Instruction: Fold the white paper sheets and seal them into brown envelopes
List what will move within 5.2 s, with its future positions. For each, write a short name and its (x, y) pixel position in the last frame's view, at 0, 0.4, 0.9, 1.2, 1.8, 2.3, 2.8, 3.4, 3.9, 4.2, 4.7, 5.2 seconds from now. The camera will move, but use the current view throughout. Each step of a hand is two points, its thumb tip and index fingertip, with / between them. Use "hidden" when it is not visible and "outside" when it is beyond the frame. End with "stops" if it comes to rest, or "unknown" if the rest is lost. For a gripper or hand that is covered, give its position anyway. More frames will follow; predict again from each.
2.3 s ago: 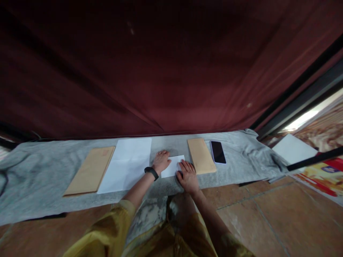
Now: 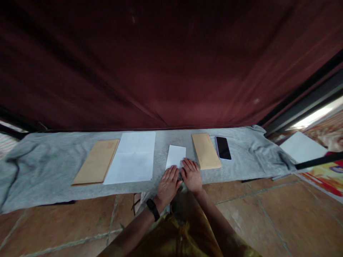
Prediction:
left hand: (180, 181)/(180, 171) (179, 185)/(175, 171) (177, 183)/(177, 172) (179, 180)/(179, 170) (181, 182)/(182, 172) (183, 184)/(184, 172) (180, 180)/(180, 171) (173, 177)/(172, 168) (177, 160)/(176, 150) (176, 161)/(175, 151) (184, 184)/(182, 169) (184, 185)/(184, 171)
right hand: (182, 170)/(181, 162) (183, 170)/(182, 161) (180, 179)/(176, 170) (181, 177)/(177, 169) (184, 159)/(181, 153) (184, 162)/(181, 155) (183, 171)/(180, 163) (183, 171)/(180, 162) (183, 171)/(180, 162) (183, 170)/(180, 162) (184, 170)/(181, 163) (185, 166)/(181, 161)

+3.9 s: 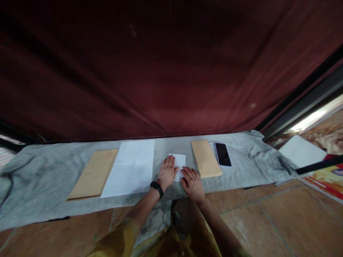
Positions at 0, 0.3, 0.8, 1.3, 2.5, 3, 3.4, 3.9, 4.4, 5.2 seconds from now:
folded white paper: (177, 167) (177, 166) (176, 166) (176, 166) (175, 166) (180, 169) (183, 171) (182, 174) stops
brown envelope: (94, 173) (94, 173) (94, 173) (94, 173) (94, 173) (94, 173) (94, 173) (94, 173) (94, 173) (86, 174)
left hand: (177, 168)/(176, 158) (176, 169)/(174, 159) (184, 193)/(182, 177) (185, 195)/(184, 179) (180, 188)/(180, 175) (168, 179)/(159, 167) (175, 177)/(170, 160) (164, 178)/(165, 167) (98, 183)/(83, 179) (75, 182)/(69, 186)
right hand: (183, 179)/(180, 171) (183, 179)/(180, 171) (184, 179)/(180, 171) (185, 174)/(181, 169) (184, 171)/(183, 170) (185, 178)/(187, 178) (184, 185)/(183, 186) (183, 185)/(182, 175) stops

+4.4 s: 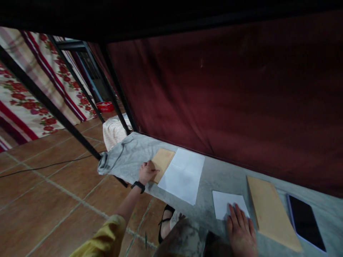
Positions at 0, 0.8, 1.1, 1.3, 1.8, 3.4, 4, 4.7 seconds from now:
brown envelope: (161, 163) (157, 161) (152, 156) (148, 152) (160, 159) (185, 176) stops
left hand: (158, 171)/(151, 163) (149, 163)/(146, 164) (145, 159)/(141, 160) (143, 156)/(140, 159) (158, 164)/(157, 163) unknown
right hand: (230, 223)/(229, 207) (229, 222)/(230, 207) (229, 222)/(230, 207) (229, 222)/(230, 206) (230, 222)/(230, 207) (230, 221)/(230, 206) (231, 218)/(231, 204) (239, 222)/(237, 208)

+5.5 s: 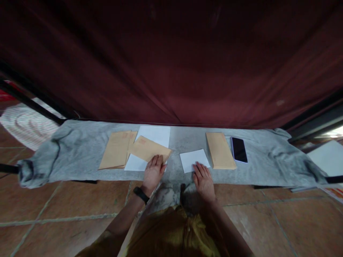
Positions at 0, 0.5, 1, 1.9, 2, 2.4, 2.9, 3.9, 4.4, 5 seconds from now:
brown envelope: (151, 151) (150, 151) (153, 151) (155, 158) stops
left hand: (165, 165)/(163, 157) (165, 165)/(167, 161) (168, 166)/(170, 161) (164, 180)/(166, 154) (162, 179)/(166, 153) (162, 179)/(168, 151) (161, 178)/(166, 151) (163, 176)/(168, 152) (160, 175)/(166, 151) (159, 173)/(164, 149)
right hand: (195, 175)/(193, 166) (195, 175)/(193, 166) (173, 158)/(171, 157) (172, 164)/(171, 162) (173, 165)/(171, 163) (173, 166)/(170, 163) (173, 165)/(169, 163) (169, 158)/(166, 157) unknown

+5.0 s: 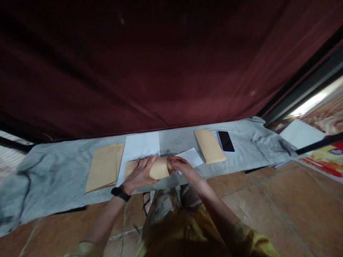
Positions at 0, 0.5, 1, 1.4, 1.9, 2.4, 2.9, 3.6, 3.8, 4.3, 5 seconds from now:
folded white paper: (189, 158) (186, 160) (186, 160) (186, 163) (184, 161) (181, 167) (180, 165) (172, 166) stops
right hand: (173, 163)/(171, 160) (192, 162)/(197, 152) (192, 161)/(197, 154) (195, 162)/(194, 161) (193, 163)/(190, 162) (191, 165)/(187, 165) (190, 164)/(186, 165) (177, 166)/(173, 165) (177, 166)/(174, 167) (171, 169)/(169, 170) (170, 165)/(171, 168)

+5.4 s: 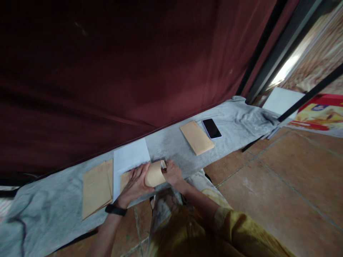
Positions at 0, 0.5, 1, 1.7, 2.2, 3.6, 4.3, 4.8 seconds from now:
brown envelope: (143, 177) (144, 171) (159, 146) (168, 148) (167, 150) stops
left hand: (151, 188)/(149, 163) (152, 183)/(150, 158) (158, 167)/(150, 160) (171, 167)/(167, 161) (169, 169)/(166, 163) (171, 176)/(172, 170) (168, 171)/(171, 170) (168, 171)/(170, 168)
right hand: (163, 169)/(166, 164) (165, 171)/(163, 171) (171, 158)/(171, 158) (175, 162)/(175, 163) (185, 166)/(179, 162) (181, 169)/(176, 166) (180, 164)/(178, 164) (180, 164)/(179, 163)

